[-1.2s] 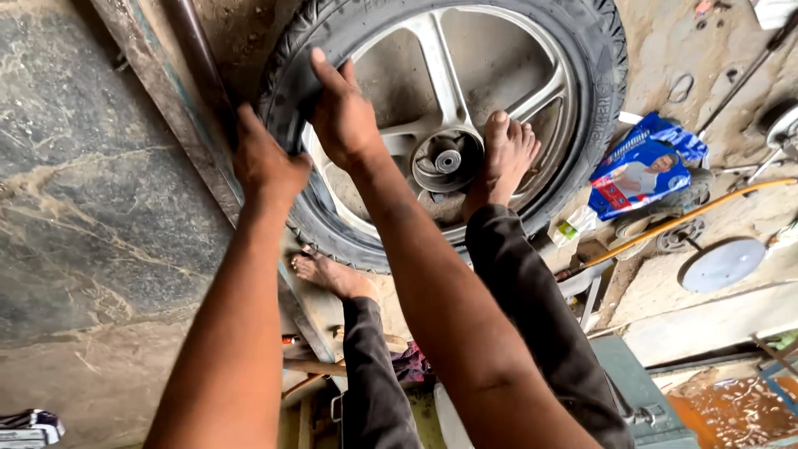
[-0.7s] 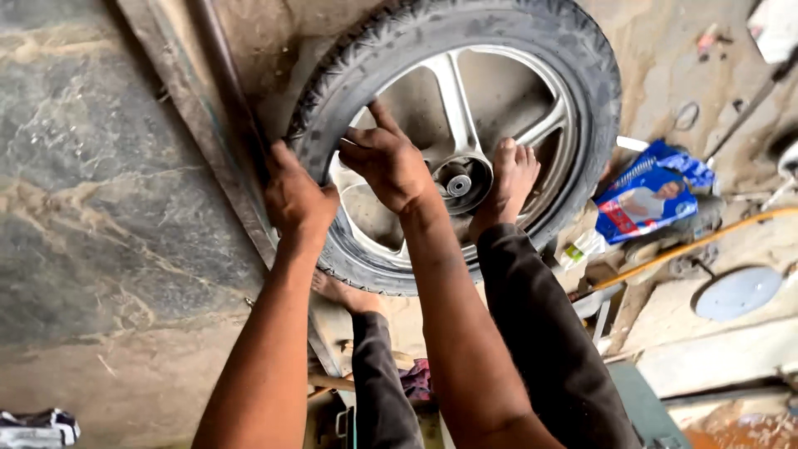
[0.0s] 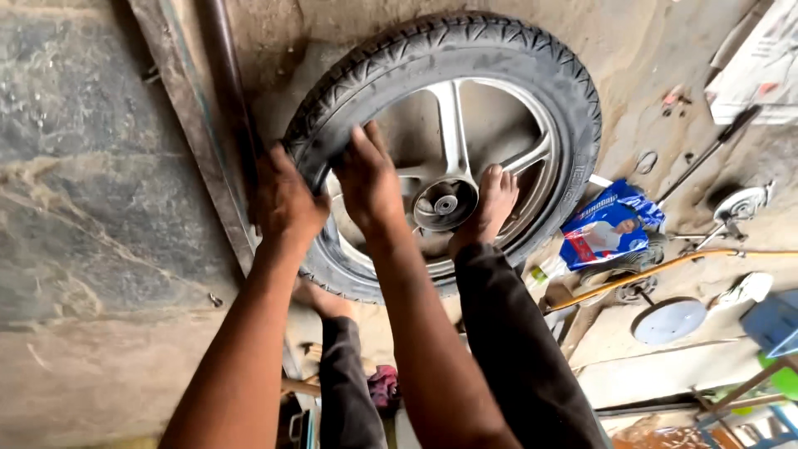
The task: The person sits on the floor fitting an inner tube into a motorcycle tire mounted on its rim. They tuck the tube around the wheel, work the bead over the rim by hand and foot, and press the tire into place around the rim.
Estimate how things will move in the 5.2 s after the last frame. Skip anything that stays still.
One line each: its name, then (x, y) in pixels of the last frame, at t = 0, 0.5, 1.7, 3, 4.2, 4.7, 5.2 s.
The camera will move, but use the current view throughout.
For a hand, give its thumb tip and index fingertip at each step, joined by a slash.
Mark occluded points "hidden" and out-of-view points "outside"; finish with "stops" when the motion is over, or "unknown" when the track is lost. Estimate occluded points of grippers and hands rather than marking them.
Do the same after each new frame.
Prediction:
black motorcycle tire on silver rim: (443, 158) (439, 145) (443, 141) (449, 140) (432, 145) (447, 137) (439, 150)
left hand: (325, 191)/(274, 140) (323, 176)/(260, 138) (320, 192)/(266, 152) (325, 179)/(272, 135) (334, 237)/(284, 240) (338, 213)/(277, 213) (322, 198)/(256, 178)
right hand: (361, 129)/(343, 114) (319, 238)/(334, 192) (394, 128)/(364, 85) (303, 241)/(308, 211) (362, 277)/(354, 247) (336, 294)/(346, 246) (329, 261)/(332, 212)

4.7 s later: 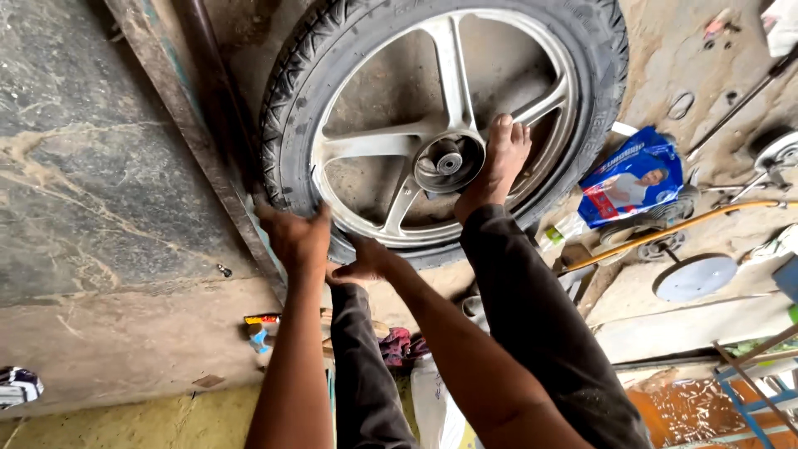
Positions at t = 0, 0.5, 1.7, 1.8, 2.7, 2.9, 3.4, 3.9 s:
black motorcycle tire on silver rim: (443, 116) (432, 131) (417, 122) (422, 123) (418, 120) (424, 128) (410, 130) (415, 142)
left hand: (329, 199)/(266, 201) (311, 185)/(240, 166) (321, 225)/(255, 215) (323, 224)/(257, 213) (334, 218)/(263, 216) (338, 214)/(273, 209) (338, 218)/(269, 211) (335, 220)/(272, 215)
right hand: (333, 280)/(343, 231) (321, 249)/(323, 199) (327, 267)/(340, 229) (328, 268)/(337, 229) (551, 156)/(585, 139) (570, 161)/(593, 138) (582, 171)/(604, 160) (591, 147)/(558, 138)

